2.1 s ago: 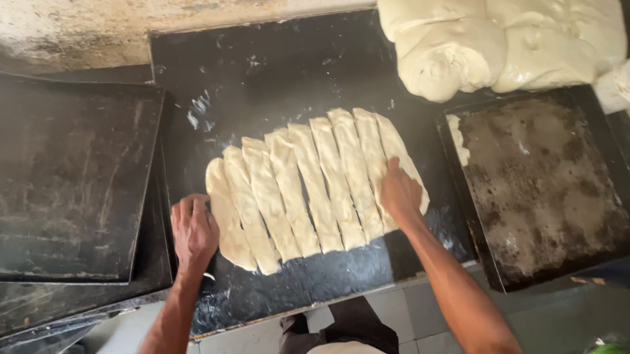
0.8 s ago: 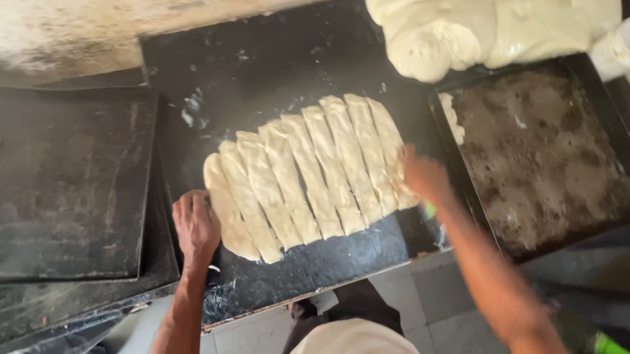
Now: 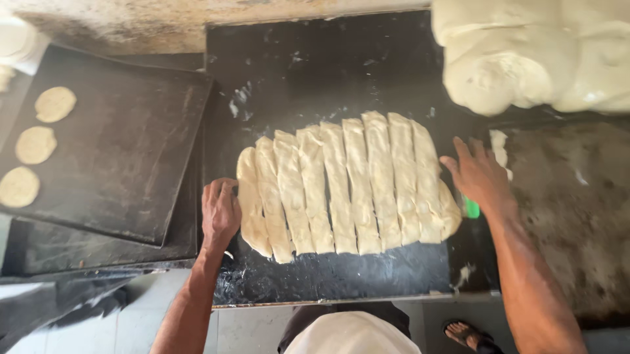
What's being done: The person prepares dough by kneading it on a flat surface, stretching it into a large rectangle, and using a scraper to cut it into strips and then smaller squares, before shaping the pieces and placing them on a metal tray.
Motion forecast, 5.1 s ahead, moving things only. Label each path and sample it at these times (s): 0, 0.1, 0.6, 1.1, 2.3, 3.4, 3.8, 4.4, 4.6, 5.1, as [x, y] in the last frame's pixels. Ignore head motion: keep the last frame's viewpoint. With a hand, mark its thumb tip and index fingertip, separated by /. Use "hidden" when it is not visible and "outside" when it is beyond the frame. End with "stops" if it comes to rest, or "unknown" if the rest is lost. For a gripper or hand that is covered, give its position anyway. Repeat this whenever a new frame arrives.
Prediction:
long dough strip: [315, 190] [315, 190] [315, 190] [308, 217] [369, 272] [374, 290] [340, 283] [291, 292] [283, 299] [321, 297]
left hand: [231, 197]/[236, 181] [233, 201]/[236, 186] [231, 206]/[233, 189] [231, 201]/[233, 190] [306, 288]/[297, 273] [384, 296]/[372, 282] [303, 296]/[294, 275] [223, 288]/[239, 273] [219, 302]/[214, 264] [216, 308]/[214, 266]
right hand: [444, 161]/[459, 145] [401, 172]/[418, 140] [304, 154]/[310, 140] [292, 188]/[299, 160] [426, 284]/[419, 268] [419, 308]/[444, 267] [328, 318]/[358, 268] [235, 335]/[264, 275] [224, 338]/[253, 278] [209, 326]/[212, 283]

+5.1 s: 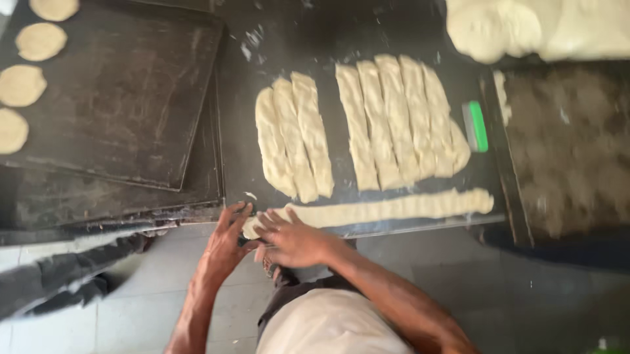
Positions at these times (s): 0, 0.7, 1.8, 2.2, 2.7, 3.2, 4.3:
green-handled dough scraper: [475, 126] [461, 72] [331, 196] [394, 165] [463, 166] [520, 157] [473, 87]
small dough piece: hidden hidden [241, 219] [270, 228] [311, 205] [329, 193] [321, 92]
left hand: [259, 244]/[252, 204] [270, 241]/[240, 204] [235, 226]/[233, 209] [274, 234]/[272, 217] [319, 211]/[314, 192] [344, 196]/[332, 181] [330, 100]/[313, 93]
right hand: [260, 258]/[251, 220] [442, 90]/[454, 63] [322, 185]/[326, 166] [376, 171]/[386, 151] [453, 162]/[469, 145] [510, 160]/[527, 147] [339, 135]/[331, 122]

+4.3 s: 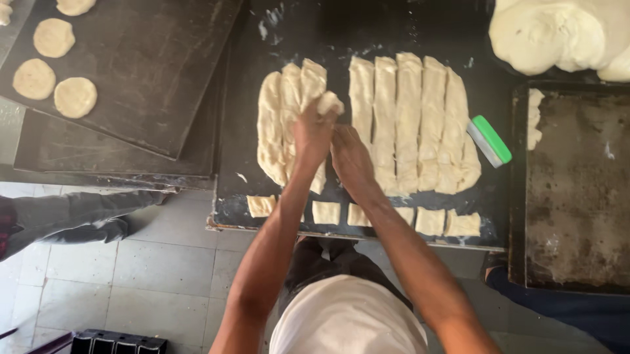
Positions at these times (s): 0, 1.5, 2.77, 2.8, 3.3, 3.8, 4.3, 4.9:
small dough piece: [330, 103] [365, 181] [513, 149] stops
small dough piece: [430, 221] [430, 221] [401, 197] [399, 195] [442, 195] [426, 196] [356, 184] [348, 207]
small dough piece: [463, 224] [463, 224] [435, 216] [443, 212] [427, 219] [409, 227] hidden hidden
left hand: [333, 114]/[321, 102] [364, 188]/[366, 185] [392, 202]/[401, 198] [394, 191]/[396, 188] [442, 200]/[444, 185] [425, 196]/[427, 185] [358, 187]/[362, 171] [354, 215]/[359, 196]
right hand: [335, 149]/[329, 135] [365, 204]/[368, 185] [436, 227]/[443, 221] [440, 224]/[448, 219] [413, 225]/[415, 212] [425, 234]/[418, 223] [367, 209]/[366, 185] [358, 228]/[355, 227]

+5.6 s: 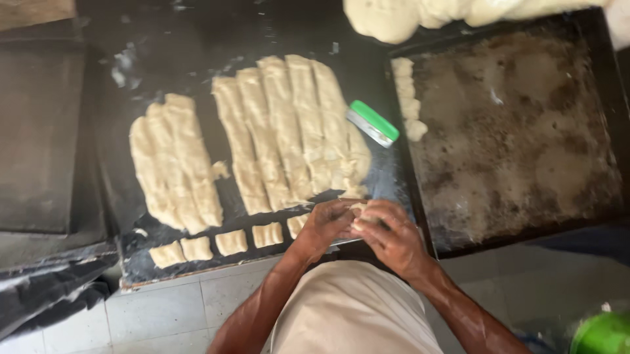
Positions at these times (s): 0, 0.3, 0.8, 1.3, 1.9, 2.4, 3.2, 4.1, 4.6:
small dough piece: [358, 209] [452, 178] [414, 125] stops
small dough piece: [298, 226] [298, 226] [298, 202] [373, 170] [301, 217] [300, 228] [426, 169] [416, 139] [416, 139]
small dough piece: [267, 234] [267, 234] [267, 234] [267, 234] [267, 234] [267, 234] hidden [306, 202] [303, 216]
left hand: [355, 213]/[364, 202] [324, 207]/[324, 193] [281, 199]/[298, 192] [376, 169]/[375, 154] [311, 211]/[323, 187] [307, 236]/[311, 204] [299, 198]/[308, 186] [303, 210]/[297, 189] [304, 217]/[307, 202]
right hand: [364, 229]/[360, 222] [483, 175]/[470, 172] [366, 222]/[372, 202] [368, 207]/[365, 195] [317, 215]/[314, 200] [319, 223]/[314, 209] [433, 167]/[430, 163] [355, 199]/[348, 187] [356, 237]/[358, 215]

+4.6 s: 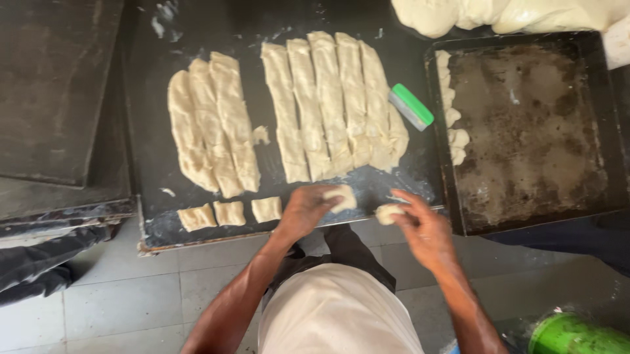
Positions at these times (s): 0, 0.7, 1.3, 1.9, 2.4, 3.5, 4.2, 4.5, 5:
small dough piece: [341, 199] [330, 217] [362, 196] [454, 193] [456, 162] stops
small dough piece: [267, 209] [267, 209] [267, 209] [267, 209] [257, 212] [314, 195] [304, 218] [336, 225] [430, 215]
left hand: [341, 200]/[339, 188] [324, 227]/[337, 199] [351, 206]/[353, 191] [378, 194]/[390, 171] [255, 226]/[264, 213] [314, 200]/[312, 187] [306, 225]/[322, 202] [329, 234]/[338, 212] [402, 226]/[423, 203]
right hand: [392, 219]/[394, 198] [345, 221]/[344, 197] [371, 206]/[365, 177] [478, 179]/[455, 183] [443, 126]/[454, 107] [383, 205]/[374, 193] [317, 225]/[321, 210] [346, 220]/[346, 210] [430, 224]/[437, 212]

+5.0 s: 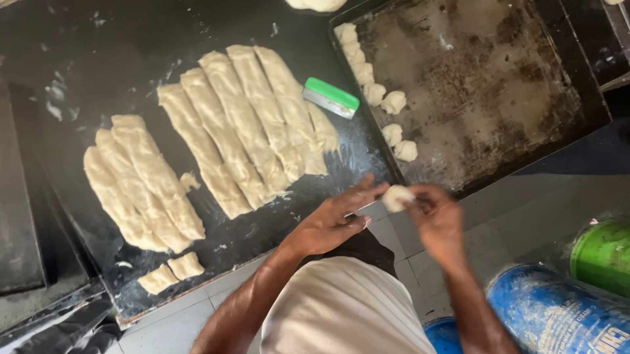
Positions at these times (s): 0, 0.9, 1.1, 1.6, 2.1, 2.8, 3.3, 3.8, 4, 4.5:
small dough piece: [394, 101] [400, 84] [390, 85] [397, 92] stops
small dough piece: [397, 198] [422, 151] stops
small dough piece: [186, 265] [187, 246] [173, 244] [305, 194] [358, 108] [293, 210] [311, 211] [370, 170] [398, 69] outside
small dough piece: [157, 279] [157, 279] [157, 279] [157, 279] [157, 279] [157, 279] [157, 279] [157, 279] [157, 279] [180, 246]
left hand: [364, 221]/[381, 191] [173, 251]/[175, 243] [165, 248]/[166, 232] [305, 201]/[303, 182] [360, 111]/[357, 100] [303, 205]/[313, 189] [313, 221]/[316, 189] [362, 187]/[372, 168] [321, 143]/[325, 120] [192, 251]/[184, 241]
right hand: [402, 204]/[406, 190] [395, 93]/[400, 71] [389, 90]/[395, 75] [349, 140]/[348, 133] [357, 153]/[356, 145] [301, 213]/[299, 201] [326, 203]/[323, 195] [367, 177]/[363, 164] [435, 61]/[402, 71] [368, 18]/outside

